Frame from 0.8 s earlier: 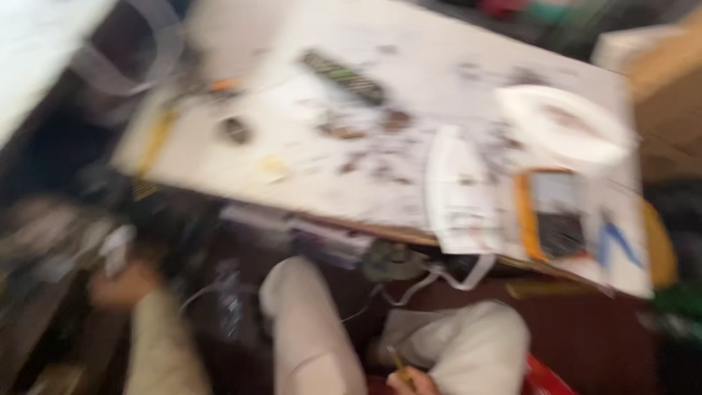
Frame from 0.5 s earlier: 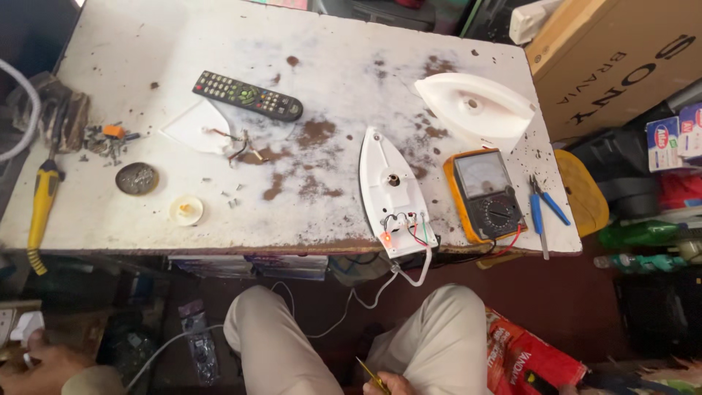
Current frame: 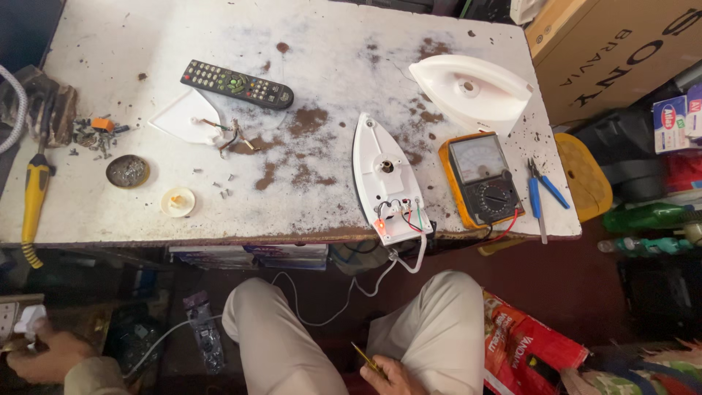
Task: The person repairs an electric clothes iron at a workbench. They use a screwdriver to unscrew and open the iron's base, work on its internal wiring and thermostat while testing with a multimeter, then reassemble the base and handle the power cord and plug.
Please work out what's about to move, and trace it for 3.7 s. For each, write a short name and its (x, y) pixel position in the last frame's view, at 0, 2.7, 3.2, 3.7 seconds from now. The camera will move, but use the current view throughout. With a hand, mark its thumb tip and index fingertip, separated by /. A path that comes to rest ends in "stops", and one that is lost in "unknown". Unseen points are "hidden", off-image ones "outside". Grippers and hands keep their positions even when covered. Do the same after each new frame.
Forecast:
yellow tester screwdriver: (371, 364) (455, 214) (456, 212) (474, 212)
right hand: (364, 370)/(374, 374) (447, 218)/(447, 208) (450, 217)/(450, 208) (465, 217)/(468, 207)

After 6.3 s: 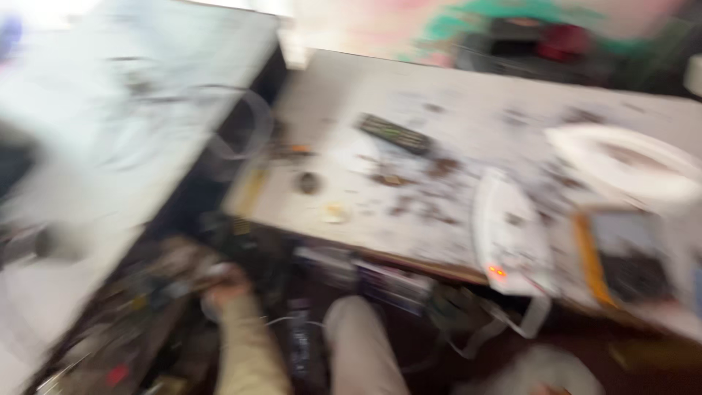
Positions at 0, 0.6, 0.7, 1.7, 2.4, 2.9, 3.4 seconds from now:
white power plug with cord: (220, 272) (219, 273) (222, 273) outside hidden hidden hidden
left hand: (193, 269)/(197, 258) (199, 260)/(206, 250) (208, 255)/(212, 249) outside (430, 381)/(431, 374) (467, 319)/(473, 318) (445, 230)/(506, 227)
right hand: (539, 370)/(535, 380) (530, 393)/outside (527, 392)/outside outside outside/(600, 387) (516, 296)/(516, 277) (544, 291)/(554, 282)

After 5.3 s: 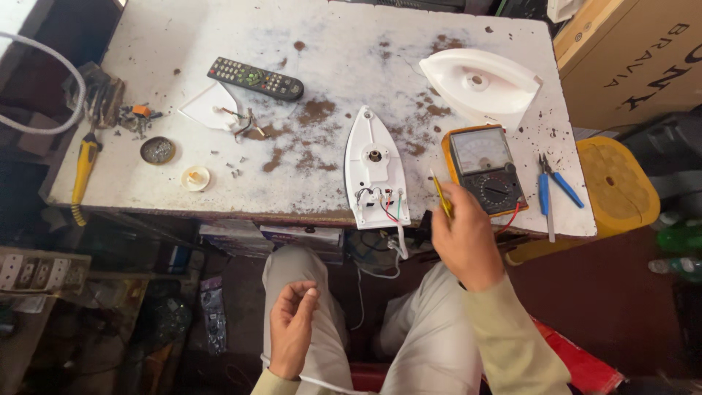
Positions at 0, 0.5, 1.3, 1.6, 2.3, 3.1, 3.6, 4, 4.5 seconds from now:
yellow tester screwdriver: (443, 199) (413, 165) (424, 173) stops
white iron base with soleplate and wiring: (375, 170) (375, 170) (375, 170) (375, 170) (375, 170) (375, 170) (375, 170) (381, 215) (383, 213)
white iron top cover with handle: (480, 84) (480, 84) (474, 84) (484, 69) (392, 149) (376, 157) (376, 156) (375, 157) (381, 158)
right hand: (436, 205)/(445, 182) (431, 179)/(437, 169) (492, 86)/(511, 59) (507, 66)/(526, 51) (414, 149)/(431, 120) (387, 152)/(403, 135) (385, 151)/(402, 132) (383, 151)/(397, 135) (432, 166)/(429, 163)

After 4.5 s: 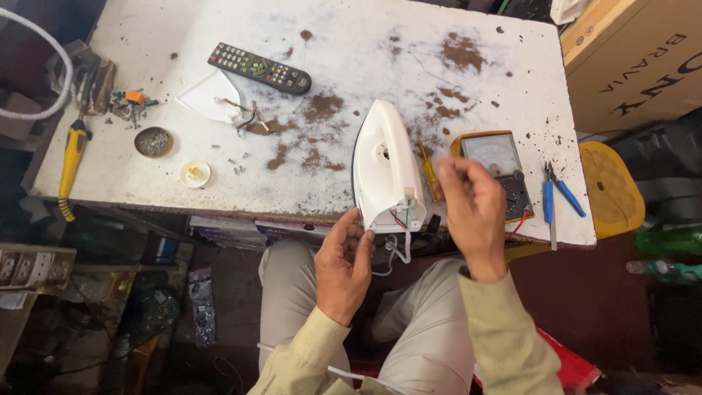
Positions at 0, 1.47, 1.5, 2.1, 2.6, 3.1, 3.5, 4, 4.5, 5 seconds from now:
yellow tester screwdriver: (430, 173) (454, 163) (458, 162) (530, 197) (476, 248) (444, 296) (451, 290) (425, 249) (423, 249) (425, 234)
small metal screw: hidden hidden hidden hidden (392, 260) (415, 277) hidden hidden hidden hidden
left hand: (370, 236)/(358, 212) (244, 167)/(239, 159) (244, 167)/(240, 160) (264, 195)/(264, 190) (384, 261)/(389, 253) (408, 278)/(413, 276) (413, 273)/(421, 268) (408, 231)/(413, 237) (408, 226)/(414, 241) (406, 225)/(411, 241)
right hand: (442, 171)/(437, 168) (449, 179)/(461, 184) (456, 180)/(467, 185) (537, 195)/(545, 190) (488, 248)/(511, 225) (424, 286)/(425, 271) (431, 276)/(430, 263) (423, 242)/(422, 223) (430, 251)/(425, 223) (434, 238)/(432, 229)

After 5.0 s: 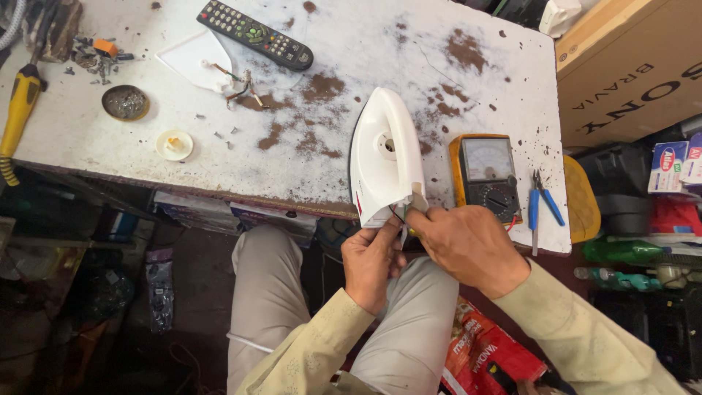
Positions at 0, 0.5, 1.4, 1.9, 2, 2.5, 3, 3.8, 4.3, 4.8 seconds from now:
yellow tester screwdriver: (414, 230) (418, 226) (417, 228) (413, 221) (415, 221) (421, 229) (432, 233) (462, 219) (462, 218) (454, 210)
left hand: (394, 220)/(398, 237) (392, 219)/(397, 234) (410, 222)/(410, 237) (406, 222)/(410, 225) stops
right hand: (423, 235)/(422, 226) (422, 228)/(422, 220) (422, 233)/(422, 221) (421, 222)/(417, 220) (420, 222)/(413, 218) (425, 231)/(418, 218) (429, 241)/(421, 217) (449, 222)/(468, 207) (443, 219)/(464, 202) (427, 213)/(464, 181)

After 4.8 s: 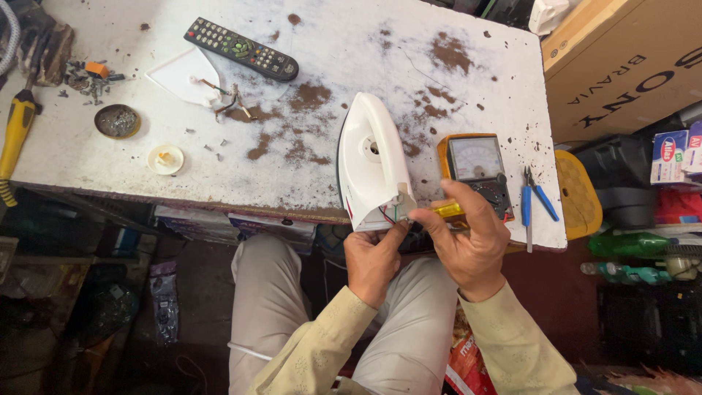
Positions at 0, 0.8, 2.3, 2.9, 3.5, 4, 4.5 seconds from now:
yellow tester screwdriver: (443, 210) (443, 208) (444, 207) (453, 253) (456, 270) stops
left hand: (404, 223)/(405, 225) (400, 223)/(404, 226) (392, 233)/(396, 237) (397, 257)/(407, 257) (390, 264)/(400, 262) (393, 268)/(402, 264) (400, 270)/(413, 260)
right hand: (417, 214)/(451, 181) (428, 208)/(452, 178) (458, 198)/(465, 177) (471, 247)/(481, 223) (458, 278)/(485, 253) (453, 289)/(482, 269) (463, 282)/(486, 267)

